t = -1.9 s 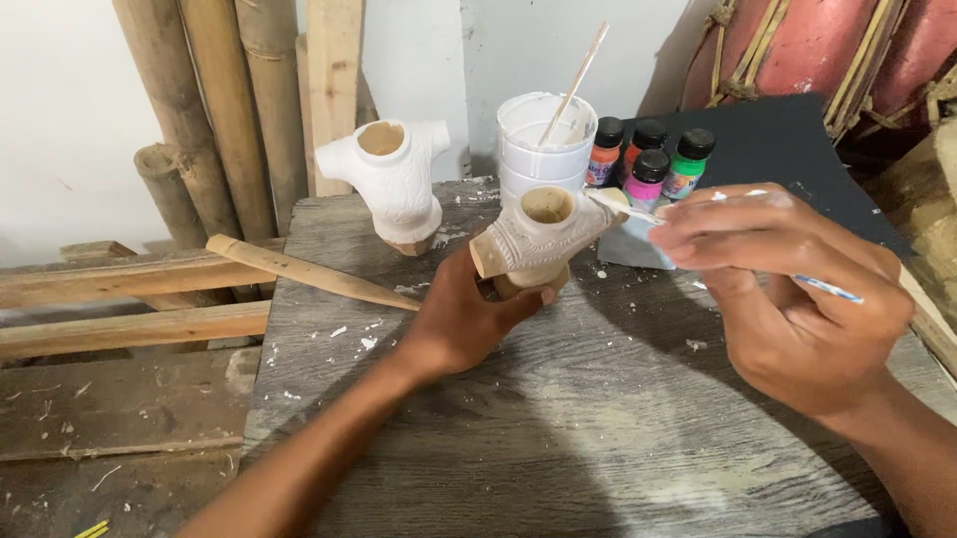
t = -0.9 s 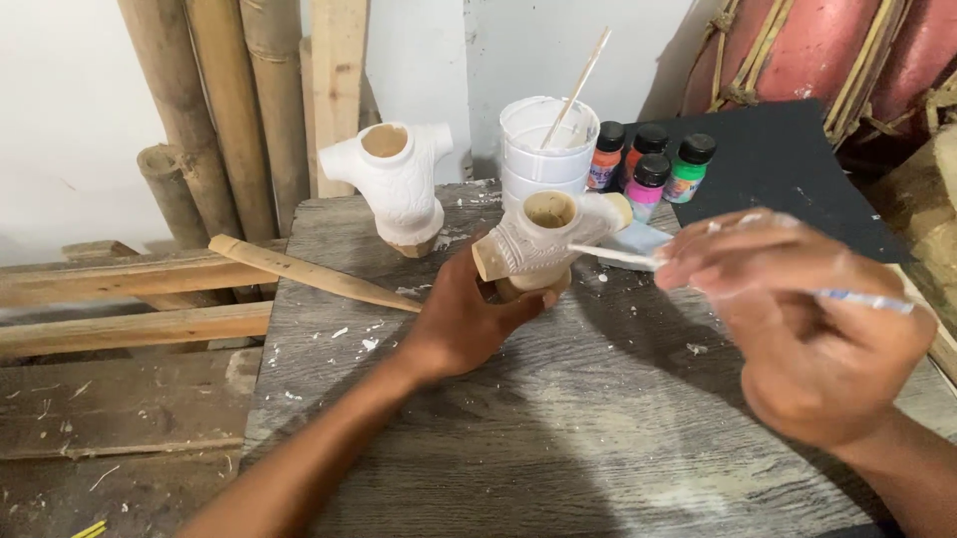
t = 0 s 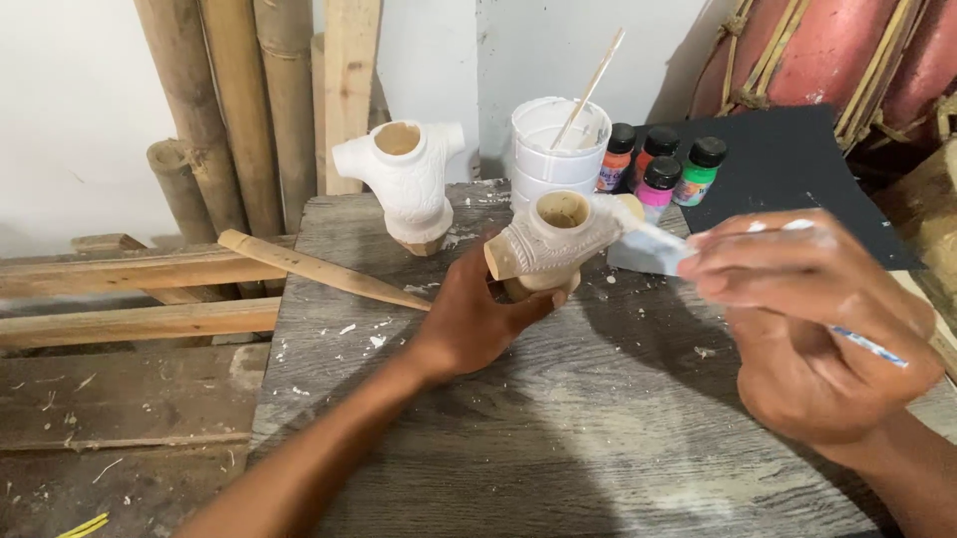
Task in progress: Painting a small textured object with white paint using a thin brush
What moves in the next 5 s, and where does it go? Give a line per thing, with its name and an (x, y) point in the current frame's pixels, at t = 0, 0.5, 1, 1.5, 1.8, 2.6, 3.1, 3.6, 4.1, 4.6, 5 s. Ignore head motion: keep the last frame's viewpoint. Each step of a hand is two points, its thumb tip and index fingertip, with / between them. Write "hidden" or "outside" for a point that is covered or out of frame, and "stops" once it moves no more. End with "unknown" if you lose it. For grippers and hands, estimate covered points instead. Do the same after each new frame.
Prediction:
thin blue-handled paintbrush: (754, 287) (729, 315) (709, 333) (719, 310) (718, 346) (693, 341) (716, 323) (652, 350) (672, 370) (648, 383) (732, 344)
left hand: (569, 292)/(556, 261) (564, 294)/(552, 259) (564, 295)/(550, 261) (565, 297)/(543, 254) (562, 296)/(552, 267) (561, 299)/(540, 253) (561, 298)/(542, 250) (567, 299)/(542, 252) (559, 300)/(545, 253) (552, 304)/(545, 255) (565, 298)/(559, 251)
right hand: (729, 273)/(719, 289) (692, 317)/(686, 322) (683, 331)/(675, 345) (681, 291)/(678, 315) (675, 348)/(677, 346) (654, 343)/(657, 353) (678, 317)/(667, 322) (621, 355)/(610, 362) (639, 396)/(636, 383) (622, 401)/(609, 393) (716, 346)/(685, 346)

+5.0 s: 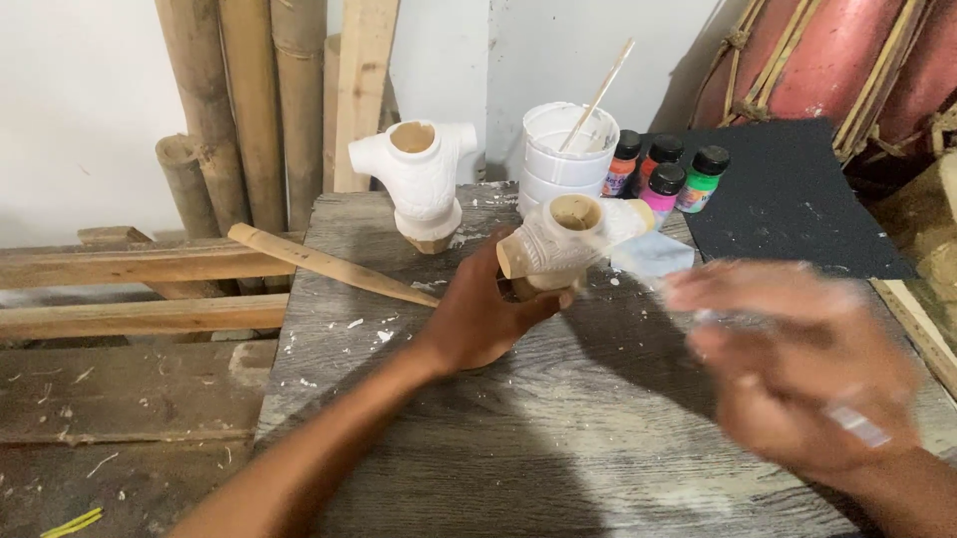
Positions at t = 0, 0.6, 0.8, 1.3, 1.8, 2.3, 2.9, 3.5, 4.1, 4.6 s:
thin blue-handled paintbrush: (740, 341) (682, 83) (629, 86) (593, 118) (577, 136) (622, 81) (613, 115) (567, 131) (618, 76) (689, 86)
left hand: (574, 298)/(569, 253) (572, 302)/(571, 255) (569, 298)/(564, 257) (567, 302)/(552, 240) (566, 302)/(548, 240) (570, 305)/(552, 233) (570, 299)/(564, 247) (566, 300)/(544, 240) (569, 301)/(563, 243) (572, 304)/(565, 247)
right hand: (725, 342)/(695, 342) (671, 75)/(681, 60) (620, 82)/(639, 51) (589, 98)/(586, 137) (574, 111)/(624, 157) outside/(652, 30) (611, 88)/(606, 123) (562, 140)/(616, 152) outside/(645, 24) (744, 15)/(715, 52)

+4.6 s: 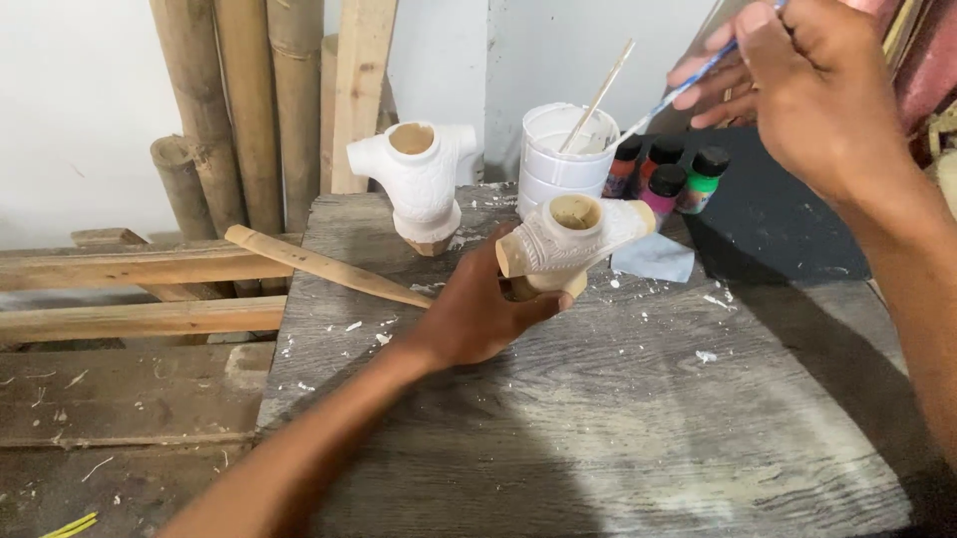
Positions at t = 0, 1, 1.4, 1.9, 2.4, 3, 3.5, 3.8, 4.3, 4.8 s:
thin blue-handled paintbrush: (688, 82) (714, 109) (747, 97) (744, 146) (752, 162) (728, 189) (724, 258) (716, 308) stops
left hand: (570, 302)/(563, 244) (572, 294)/(571, 255) (575, 295)/(571, 255) (575, 292)/(567, 249) (580, 286)/(566, 256) (573, 286)/(536, 291) (578, 288)/(553, 278) stops
right hand: (743, 10)/(713, 48) (738, 88)/(751, 93) (781, 83)/(798, 83) (780, 138)/(799, 137) (795, 153)/(804, 156) (749, 187)/(784, 172) (702, 249)/(765, 259) (697, 308)/(737, 310) (704, 304)/(750, 308) (703, 305)/(739, 310)

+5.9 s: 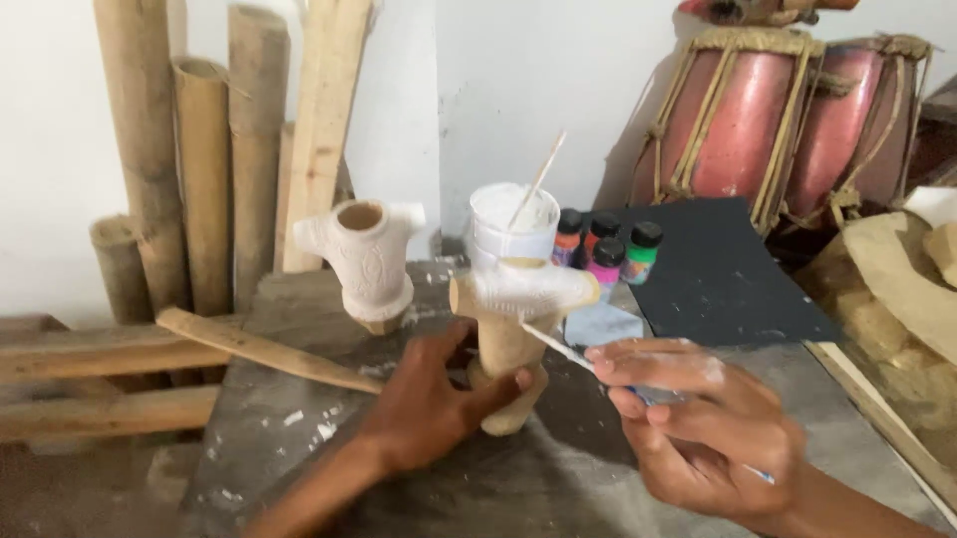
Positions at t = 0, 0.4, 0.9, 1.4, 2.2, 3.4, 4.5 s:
left hand: (529, 373)/(515, 354) (526, 371)/(505, 338) (532, 372)/(513, 355) (529, 371)/(513, 359) (529, 372)/(513, 358) (524, 363)/(496, 362) (526, 365)/(500, 365)
right hand: (632, 401)/(656, 417) (637, 398)/(663, 432) (633, 402)/(655, 409) (629, 394)/(659, 410) (627, 395)/(643, 408) (619, 397)/(646, 427) (607, 399)/(618, 410)

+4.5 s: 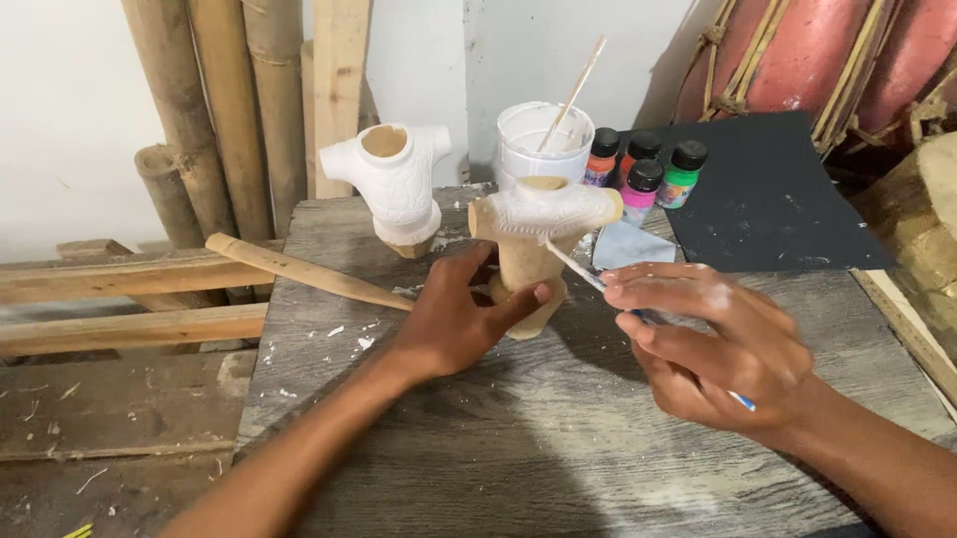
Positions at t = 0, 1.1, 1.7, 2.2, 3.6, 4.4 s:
thin blue-handled paintbrush: (646, 321) (640, 327) (641, 333) (646, 332) (644, 338) (646, 340)

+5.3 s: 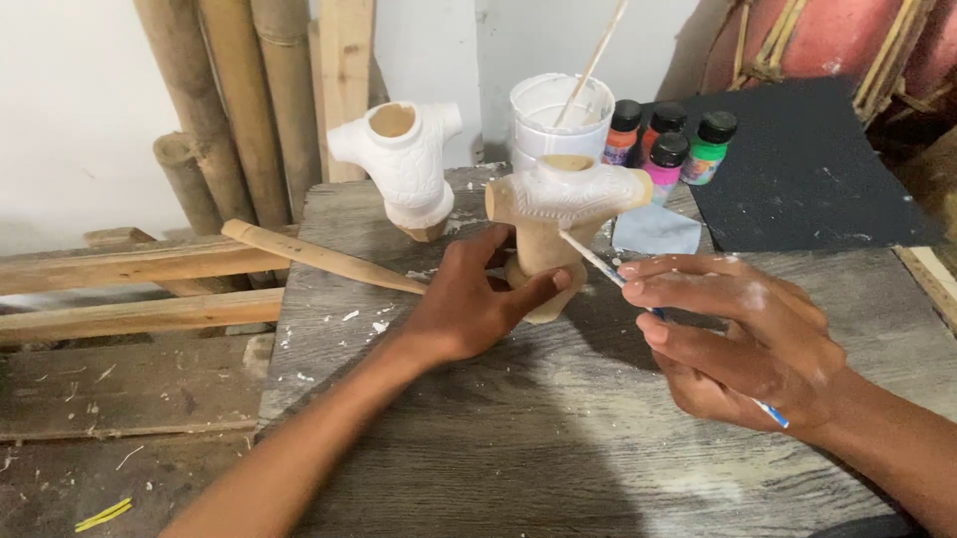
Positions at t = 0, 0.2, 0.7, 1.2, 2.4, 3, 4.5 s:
right hand: (649, 316)/(648, 332) (653, 316)/(645, 333) (655, 317)/(643, 325) (656, 319)/(647, 326) (642, 322)/(640, 333) (654, 336)/(642, 332) (647, 328)/(647, 339)

